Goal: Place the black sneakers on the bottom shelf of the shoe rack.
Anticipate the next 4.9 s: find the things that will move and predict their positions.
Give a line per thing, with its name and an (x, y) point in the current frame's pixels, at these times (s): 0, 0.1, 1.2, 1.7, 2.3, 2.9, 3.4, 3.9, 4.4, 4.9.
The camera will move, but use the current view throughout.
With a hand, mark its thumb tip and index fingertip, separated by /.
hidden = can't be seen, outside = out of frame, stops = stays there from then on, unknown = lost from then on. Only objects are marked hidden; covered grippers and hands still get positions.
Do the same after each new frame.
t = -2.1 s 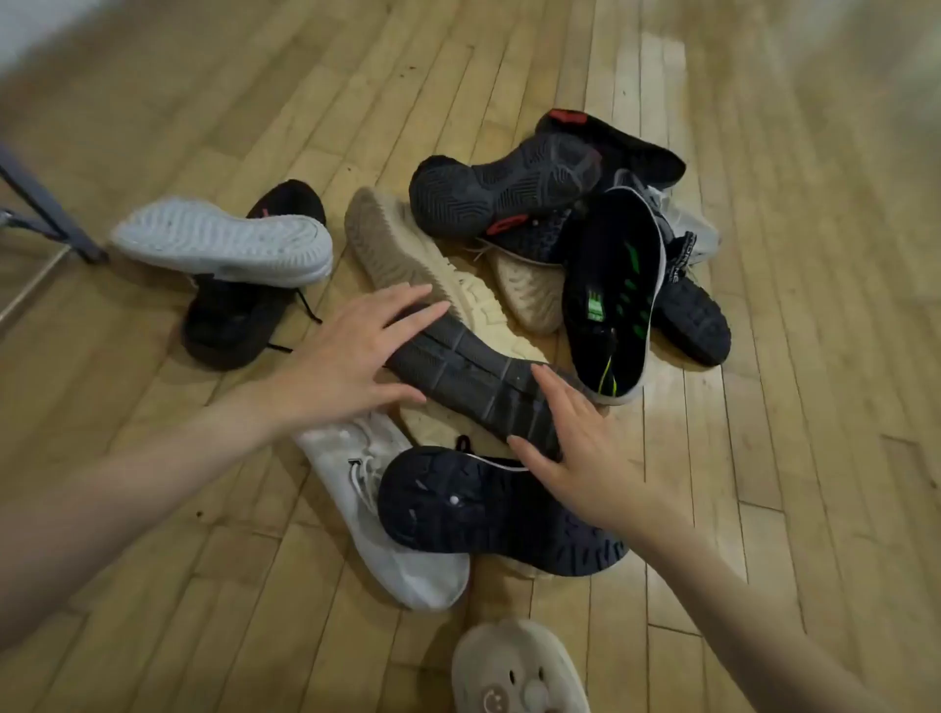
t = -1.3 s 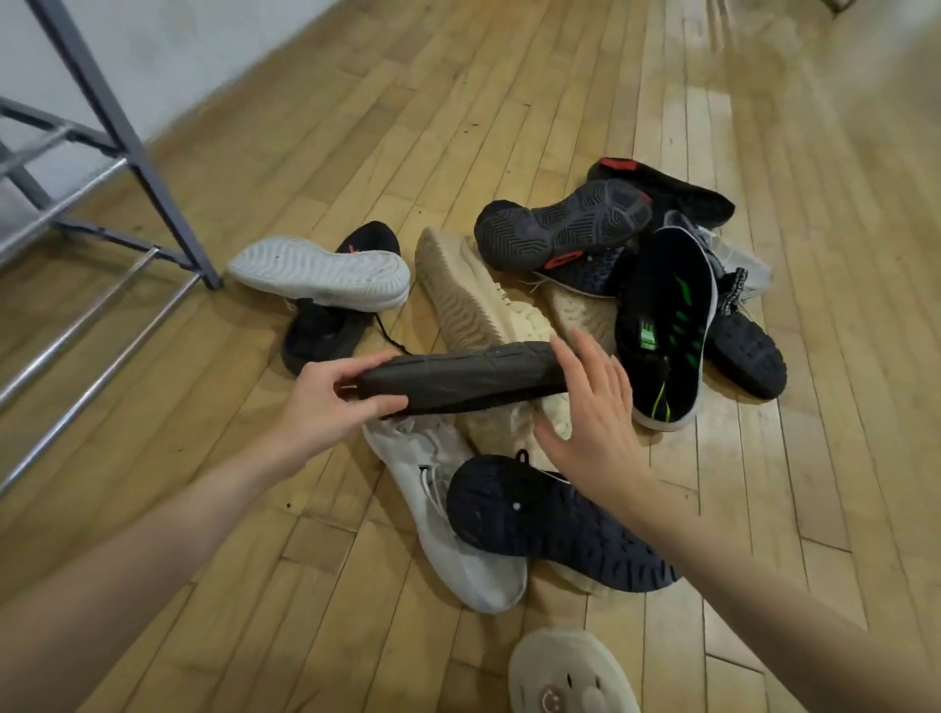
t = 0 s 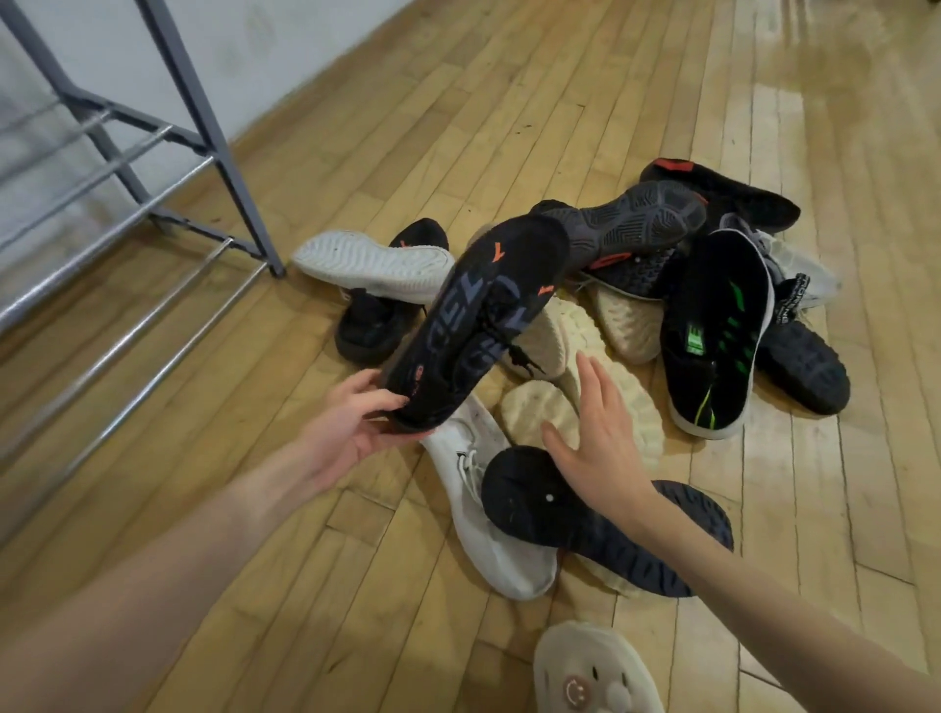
black sneaker with orange marks: (478, 316) (430, 319) (280, 341) (228, 362) (211, 369) (127, 376) (78, 357) (94, 320) stops
black sneaker with orange marks: (387, 306) (387, 306) (387, 306) (385, 286) (390, 287) (293, 314) (183, 265) (204, 245) (214, 250) (214, 250)
white sneaker: (373, 266) (373, 266) (521, 206) (523, 224) stops
left hand: (408, 404)/(418, 387) (367, 421)/(374, 396) (242, 429)/(255, 408) (195, 460)/(208, 438) (177, 475)/(193, 447) (128, 467)/(141, 446) (111, 417)/(116, 408) (126, 365)/(125, 361) (182, 418)/(198, 412) (365, 411)/(371, 401)
right hand: (542, 420)/(581, 349) (509, 409)/(543, 334) (512, 242)/(535, 210) (342, 331)/(398, 274) (330, 330)/(415, 292) (276, 388)/(330, 310) (191, 322)/(217, 245) (212, 316)/(237, 244) (306, 343)/(311, 287) (456, 394)/(486, 359)

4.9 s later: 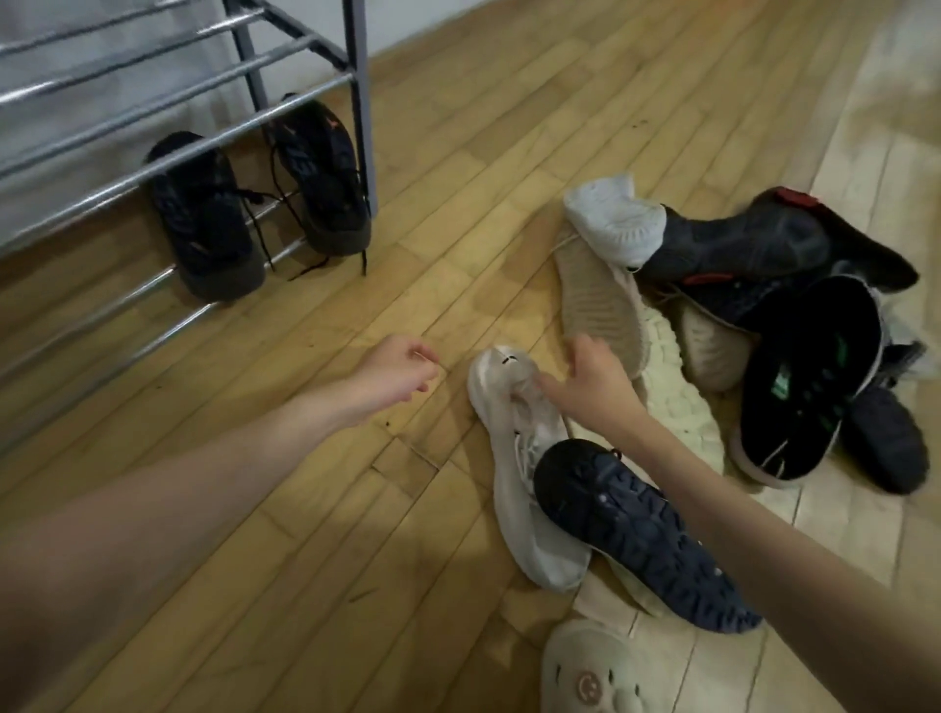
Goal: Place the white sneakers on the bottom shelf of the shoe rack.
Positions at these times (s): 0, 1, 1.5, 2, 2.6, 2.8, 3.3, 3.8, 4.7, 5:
white sneaker: (522, 463) (497, 414) (339, 388) (340, 399) (168, 443) (28, 499) outside outside hidden hidden
white sneaker: (615, 221) (567, 194) (473, 287) (471, 287) (349, 359) (235, 400) outside outside (39, 307) (39, 307)
left hand: (437, 366)/(442, 359) (475, 306)/(453, 311) (238, 435)/(251, 432) (275, 451)/(279, 446) (73, 640)/(136, 530) outside/(64, 586) outside outside (573, 463)/(558, 445) (598, 467)/(574, 468)
right hand: (530, 373)/(564, 346) (573, 231)/(581, 230) (510, 363)/(493, 318) (462, 354)/(492, 293) (343, 451)/(378, 379) (257, 488)/(285, 408) (79, 339)/(78, 267) (129, 361)/(133, 295) (668, 474)/(672, 451) (660, 527)/(676, 496)

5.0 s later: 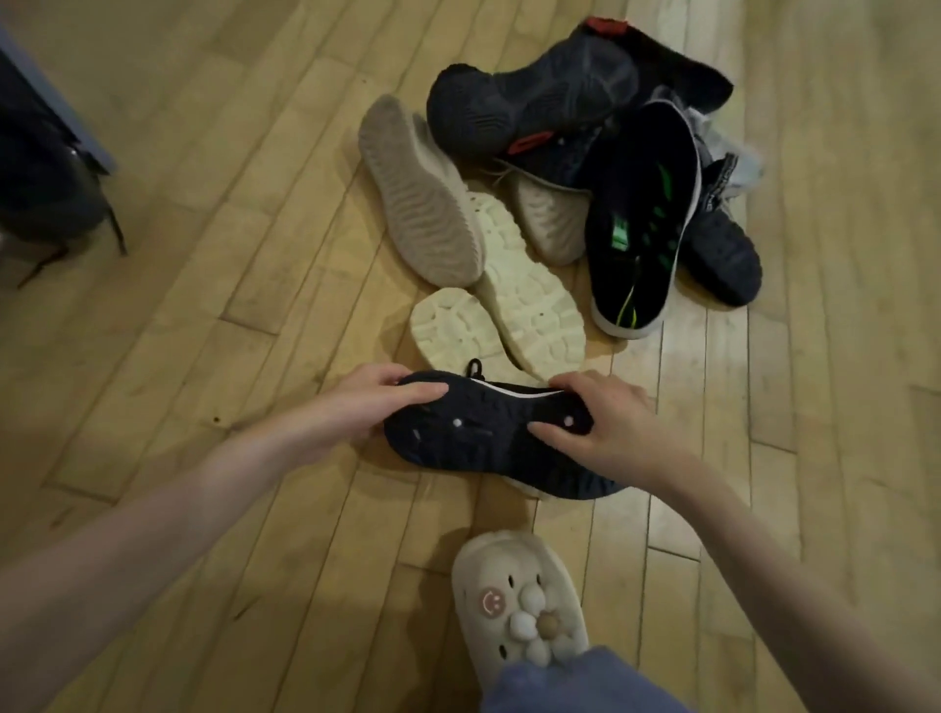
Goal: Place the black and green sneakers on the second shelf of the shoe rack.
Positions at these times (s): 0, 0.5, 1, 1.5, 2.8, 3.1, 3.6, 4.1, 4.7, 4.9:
black and green sneaker: (507, 434) (413, 322) (397, 350) (407, 364) (103, 254) outside outside outside outside outside
black and green sneaker: (643, 216) (643, 216) (643, 216) (642, 216) (267, 131) outside outside outside outside outside
left hand: (452, 385)/(437, 392) (300, 311)/(330, 313) (274, 401)/(285, 359) (316, 445)/(347, 421) (54, 453)/(89, 365) outside outside outside (35, 335)/(51, 323) (234, 343)/(243, 335)
right hand: (529, 420)/(543, 383) (457, 336)/(488, 297) (461, 359)/(468, 335) (617, 285)/(678, 299) (372, 232)/(384, 244) (181, 178)/(187, 210) outside outside (213, 189)/(219, 162) (422, 268)/(423, 253)

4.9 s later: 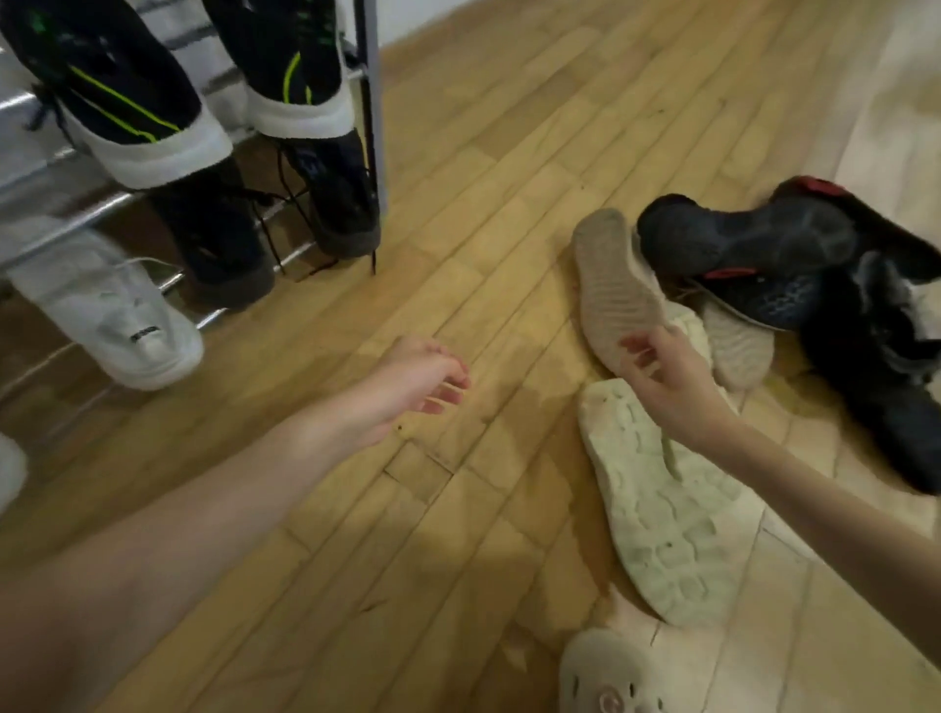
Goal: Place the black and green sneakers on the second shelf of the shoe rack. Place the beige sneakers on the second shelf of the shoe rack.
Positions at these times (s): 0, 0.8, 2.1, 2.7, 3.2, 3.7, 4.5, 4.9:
beige sneaker with pink and gray panels: (654, 500) (654, 501) (478, 359) (377, 366) (339, 378) (271, 338) outside outside
beige sneaker with pink and gray panels: (698, 426) (698, 426) (677, 404) (530, 386) (526, 368) (496, 317) outside outside
left hand: (460, 375)/(470, 371) (568, 429)/(636, 406) (435, 389)/(444, 387) (340, 397)/(339, 383) (301, 412)/(302, 400) (214, 411)/(196, 384) outside outside
right hand: (620, 359)/(621, 345) (681, 533)/(668, 485) (667, 475)/(701, 430) (617, 305)/(593, 353) (419, 426)/(533, 404) (401, 412)/(500, 328) outside outside

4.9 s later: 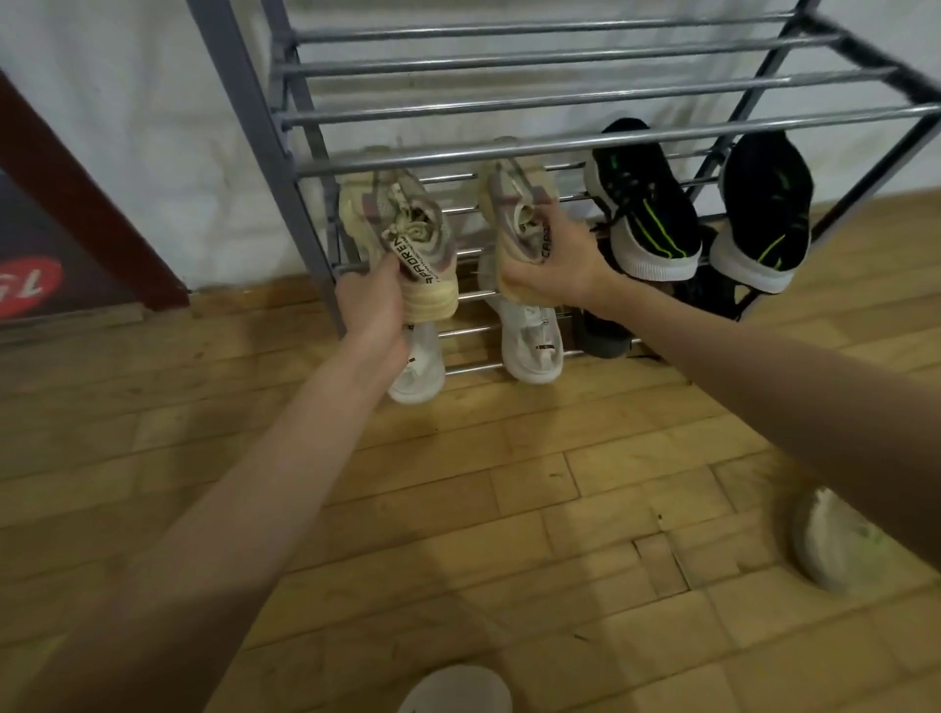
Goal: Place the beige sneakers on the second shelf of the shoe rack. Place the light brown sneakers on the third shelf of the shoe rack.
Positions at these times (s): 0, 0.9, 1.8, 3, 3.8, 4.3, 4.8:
beige sneaker with pink and gray panels: (397, 238) (377, 244) stops
beige sneaker with pink and gray panels: (518, 218) (535, 234) stops
light brown sneaker with lime stripe: (841, 538) (841, 538) (841, 538) (784, 525) (825, 495) (720, 486) (795, 486)
light brown sneaker with lime stripe: outside outside outside outside (817, 567) (670, 435) (726, 425)
left hand: (405, 258)/(407, 255) (658, 440)/(677, 429) (845, 545)/(864, 547) (713, 531)/(725, 526) (738, 537)/(714, 485) (599, 466)/(589, 438) (618, 454)/(615, 416)
right hand: (491, 267)/(522, 216) (843, 548)/(853, 518) outside outside (905, 551)/(803, 601) (774, 512)/(757, 424) (795, 529)/(845, 490)

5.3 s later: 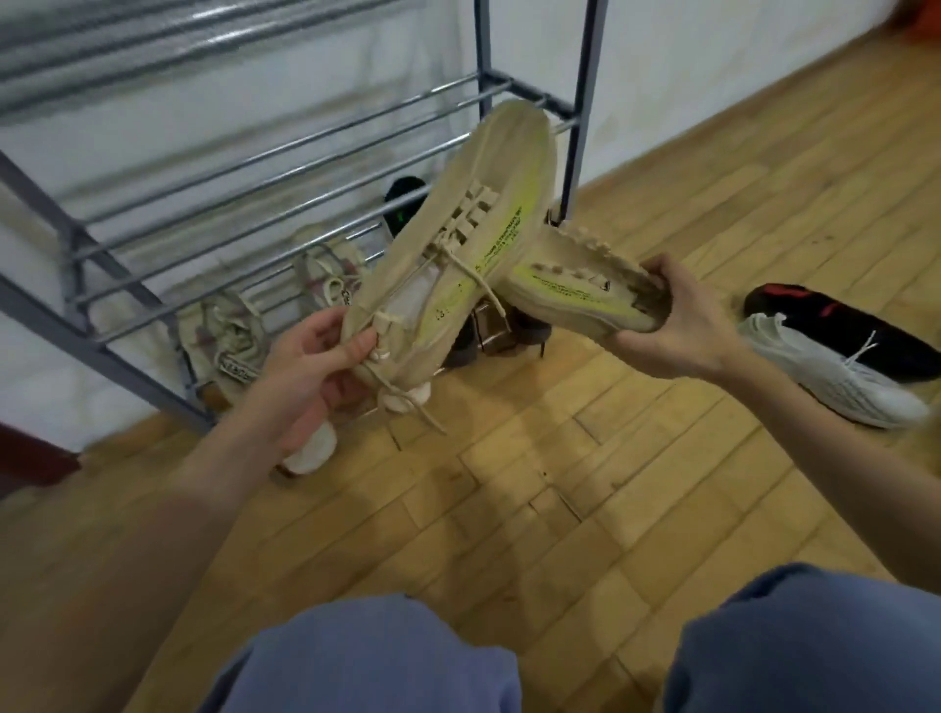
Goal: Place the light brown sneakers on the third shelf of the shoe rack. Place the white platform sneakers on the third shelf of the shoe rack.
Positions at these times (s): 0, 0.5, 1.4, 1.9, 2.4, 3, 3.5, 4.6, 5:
light brown sneaker with lime stripe: (584, 282) (519, 90) (508, 106) hidden hidden hidden hidden hidden hidden
light brown sneaker with lime stripe: (453, 247) (378, 130) (388, 124) hidden hidden hidden hidden hidden hidden
white knit platform sneaker: (834, 375) (834, 375) (834, 375) (834, 375) (801, 362) (811, 415) (867, 422) (797, 351) (801, 353)
black sneaker with gray knit pattern: outside outside outside outside outside outside outside (862, 454) (862, 454)
left hand: (379, 338)/(382, 317) (369, 166)/(372, 182) (398, 185)/(377, 163) (669, 338)/(678, 330) (729, 364)/(735, 353) (742, 347)/(709, 364) (784, 401)/(789, 403) (728, 359)/(738, 359) (737, 359)/(741, 356)
right hand: (601, 334)/(629, 284) (503, 122)/(565, 115) (548, 211)/(566, 140) (787, 403)/(813, 366) (829, 406)/(880, 370) (868, 455)/(874, 450) outside outside outside

